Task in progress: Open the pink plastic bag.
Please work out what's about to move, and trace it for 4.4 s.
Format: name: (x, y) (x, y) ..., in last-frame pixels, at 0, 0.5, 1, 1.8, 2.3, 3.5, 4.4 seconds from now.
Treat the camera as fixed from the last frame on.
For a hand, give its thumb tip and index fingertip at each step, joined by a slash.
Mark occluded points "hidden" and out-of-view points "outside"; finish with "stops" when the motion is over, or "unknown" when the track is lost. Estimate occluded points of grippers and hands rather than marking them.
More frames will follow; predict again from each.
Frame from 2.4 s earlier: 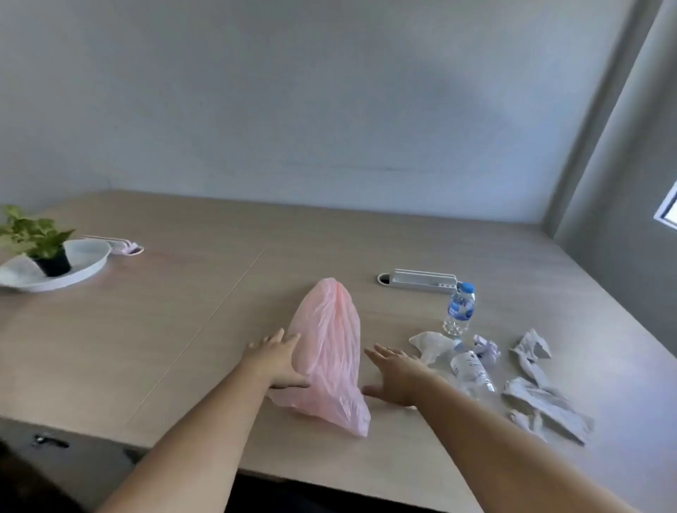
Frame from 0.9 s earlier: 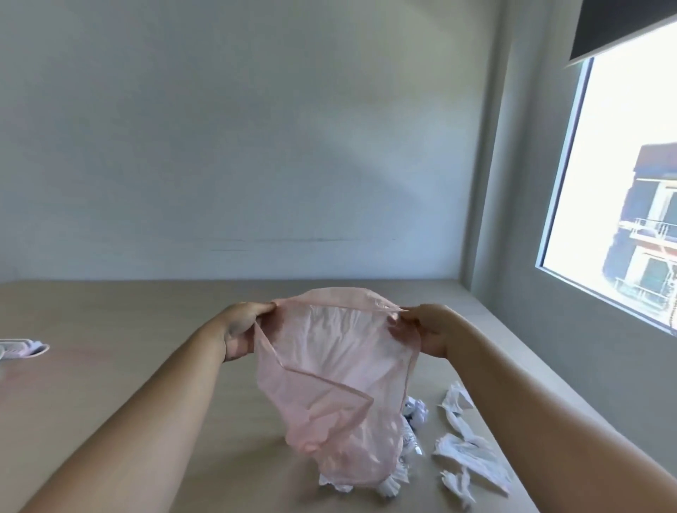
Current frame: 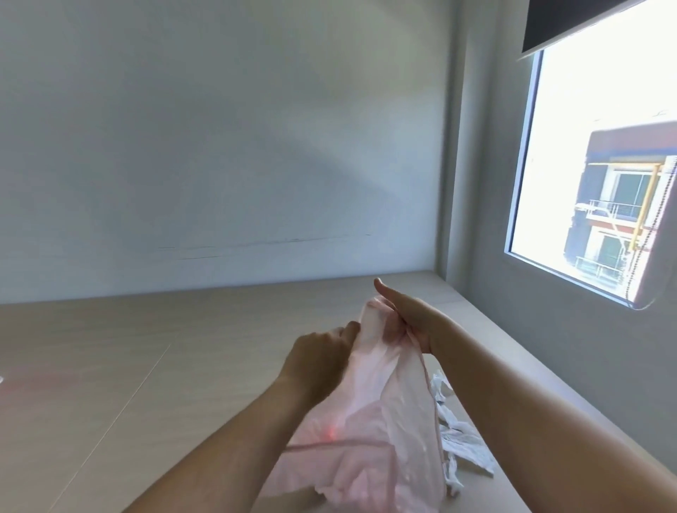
pink plastic bag: (368, 423) (361, 364) (356, 394) (381, 395) (361, 386) (369, 371) (387, 421)
left hand: (350, 352)/(354, 325) (310, 269)/(304, 280) (259, 320)/(270, 320) (331, 272)/(328, 277) (274, 285)/(264, 290) (314, 260)/(304, 264) (386, 344)/(375, 312)
right hand: (368, 285)/(368, 314) (391, 343)/(397, 328) (437, 343)/(438, 347) (426, 343)/(427, 300) (444, 319)/(430, 328) (422, 331)/(429, 327) (410, 287)/(427, 316)

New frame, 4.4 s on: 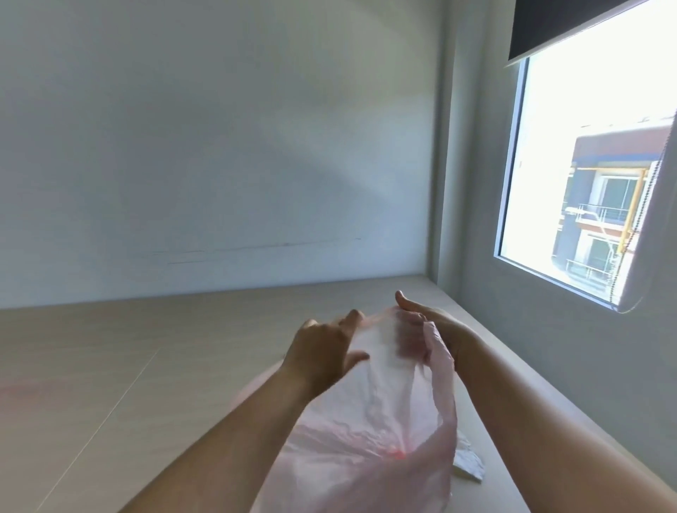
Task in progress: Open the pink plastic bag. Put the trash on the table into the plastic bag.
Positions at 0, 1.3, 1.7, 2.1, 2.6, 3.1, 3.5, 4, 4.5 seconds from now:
pink plastic bag: (370, 428) (367, 440) (369, 424) (346, 415) (293, 403) (261, 427) (273, 431) (291, 437) (289, 431)
crumpled white tissue wad: (368, 489) (368, 489) (368, 489) (368, 489) (368, 489) (420, 504) (347, 405) (301, 452) (301, 452)
left hand: (370, 351)/(360, 318) (357, 381)/(355, 342) (319, 320)/(348, 332) (280, 286)/(295, 294) (215, 344)/(237, 299) (239, 395)/(246, 349) (260, 399)/(266, 354) (260, 407)/(264, 359) (258, 400)/(261, 355)
right hand: (394, 293)/(410, 322) (386, 300)/(403, 323) (415, 263)/(404, 279) (379, 375)/(376, 346) (364, 339)/(360, 339) outside/(420, 502) (364, 408)/(352, 404) (358, 409)/(356, 390) (388, 453)/(390, 418)

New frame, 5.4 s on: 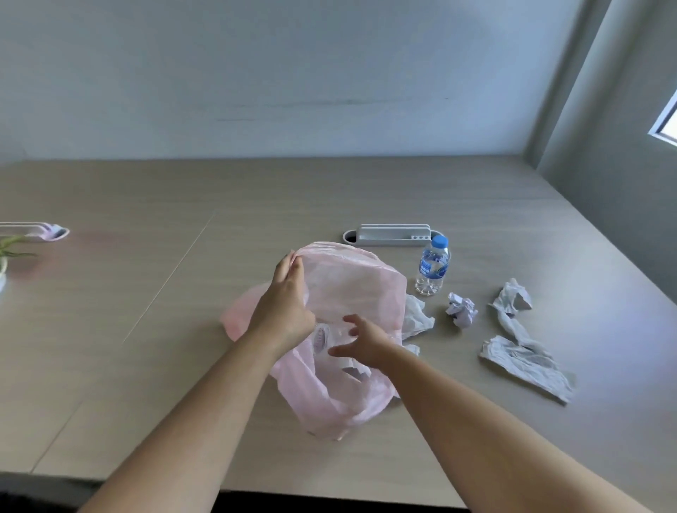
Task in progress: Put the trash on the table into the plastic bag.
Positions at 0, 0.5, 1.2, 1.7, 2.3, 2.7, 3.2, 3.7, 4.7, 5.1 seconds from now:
pink plastic bag: (330, 333) (322, 321) (327, 331) (314, 317) (346, 321) (400, 326) (391, 322) (385, 305) (386, 313) (389, 317)
small bottle with blue label: (433, 265) (433, 265) (433, 265) (433, 265) (433, 265) (433, 265) (433, 265) (433, 265) (467, 245) (442, 275)
small crumpled white tissue: (410, 350) (409, 377) (343, 348) hidden hidden hidden hidden hidden hidden hidden
crumpled white tissue: (416, 316) (416, 316) (417, 340) (340, 303) (391, 324) (419, 336) (419, 336) hidden hidden hidden
long flat white tissue: (527, 365) (527, 365) (527, 365) (527, 365) (527, 365) (525, 362) (535, 339) (452, 314) stops
left hand: (298, 306)/(295, 251) (270, 283)/(251, 238) (291, 296)/(285, 245) (327, 289)/(318, 230) (403, 291)/(401, 224) (391, 301)/(386, 240) (371, 292)/(364, 242) (360, 267)/(352, 216) (392, 286)/(381, 224) (390, 289)/(391, 226)
right hand: (327, 352)/(342, 321) (414, 389)/(410, 375) (426, 359)/(429, 358) (337, 327)/(327, 309) (526, 347)/(517, 332) (516, 368)/(525, 321) (526, 335)/(528, 338) (419, 279)/(417, 279) (481, 217)/(468, 219) (388, 323)/(384, 310)

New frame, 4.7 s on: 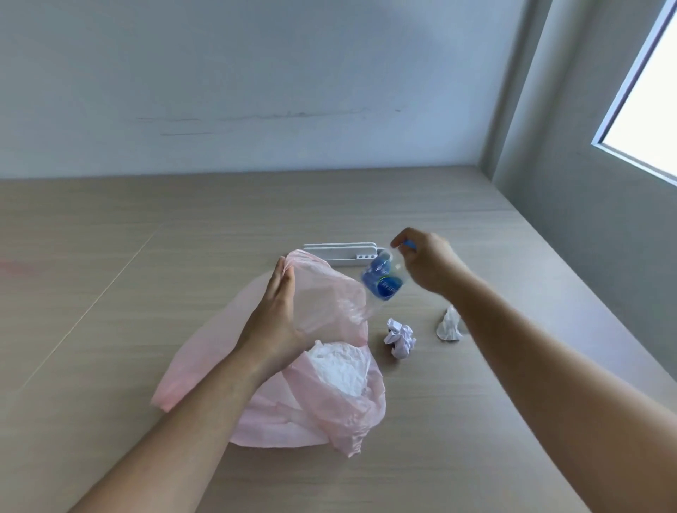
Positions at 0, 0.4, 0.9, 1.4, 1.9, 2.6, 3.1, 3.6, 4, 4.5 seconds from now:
pink plastic bag: (291, 360) (291, 365) (294, 376) (296, 375) (295, 375) (288, 357) (282, 318) (364, 301) (387, 315) (424, 379)
small bottle with blue label: (384, 276) (353, 313) (305, 370) (305, 370) (305, 370) (305, 370) hidden hidden hidden hidden
twisted white tissue: (450, 325) (450, 325) (450, 325) (416, 320) (452, 281) hidden hidden hidden hidden hidden
crumpled paper ball: (399, 338) (399, 338) (399, 338) (392, 337) (447, 285) hidden hidden hidden hidden hidden
left hand: (299, 327)/(287, 256) (295, 332)/(295, 260) (298, 337)/(303, 270) (300, 335)/(303, 270) (296, 339)/(293, 268) (241, 332)/(227, 260) (200, 290)/(187, 207) (291, 332)/(254, 276) (299, 327)/(275, 261) (338, 417)/(351, 315)
right hand: (403, 243)/(392, 244) (310, 363)/(310, 346) (417, 306)/(439, 295) (383, 346)/(391, 332) (440, 288)/(443, 278) (364, 394)/(351, 393) (377, 298)/(357, 277) (489, 273)/(474, 265) (532, 323)/(508, 288) (588, 438)/(557, 364)

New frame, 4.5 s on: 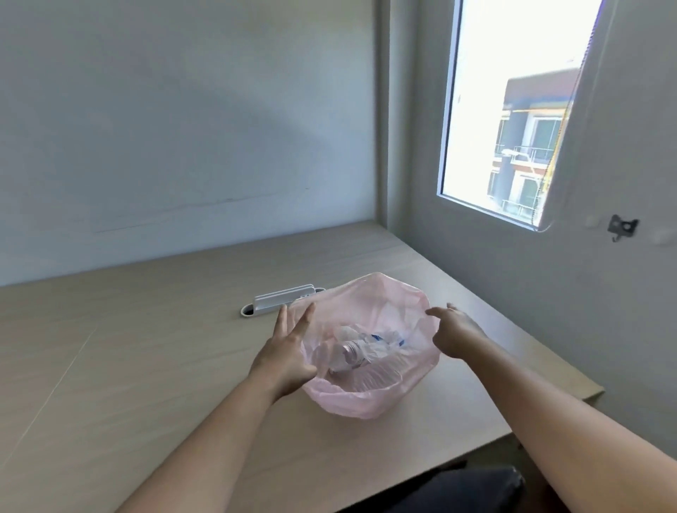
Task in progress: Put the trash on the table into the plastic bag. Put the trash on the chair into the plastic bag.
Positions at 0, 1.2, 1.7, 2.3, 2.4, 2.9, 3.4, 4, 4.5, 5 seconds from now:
pink plastic bag: (365, 347) (376, 383) stops
black mesh office chair: (460, 492) outside outside outside outside outside stops
pointed white tissue scrap: hidden hidden outside outside outside outside outside outside outside (357, 357)
small white tissue scrap: hidden hidden outside outside outside outside outside outside outside (419, 392)
wide white tissue piece: hidden hidden outside outside outside outside outside outside outside (383, 412)
left hand: (317, 356)/(312, 296) outside unknown
right hand: (445, 332)/(426, 306) outside outside outside outside outside outside outside outside (418, 412)/(413, 404)

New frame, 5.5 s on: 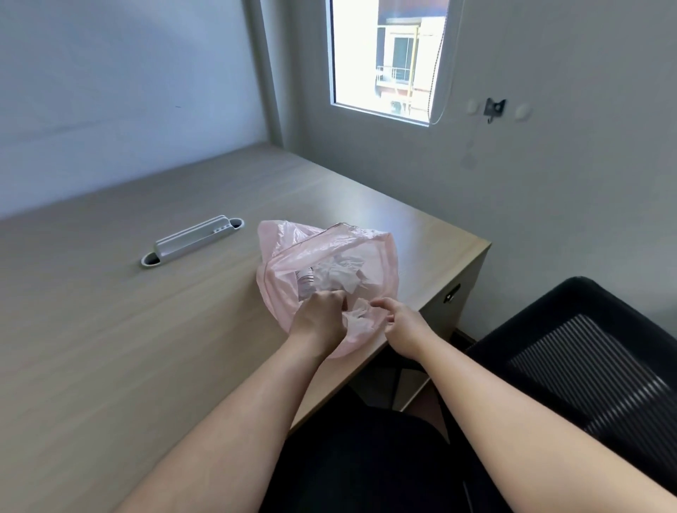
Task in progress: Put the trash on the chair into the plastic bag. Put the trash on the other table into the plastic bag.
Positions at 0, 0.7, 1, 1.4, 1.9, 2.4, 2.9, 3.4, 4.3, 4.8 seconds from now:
black mesh office chair: (550, 391) (550, 391) outside outside outside outside outside outside (418, 372) (418, 372)
left hand: (333, 311)/(345, 304) outside/(623, 494) outside unknown
right hand: (393, 323)/(368, 300) outside outside outside outside outside (412, 471)/(409, 475) (385, 435)/(375, 418) (406, 266)/(402, 270) (387, 274)/(384, 267)

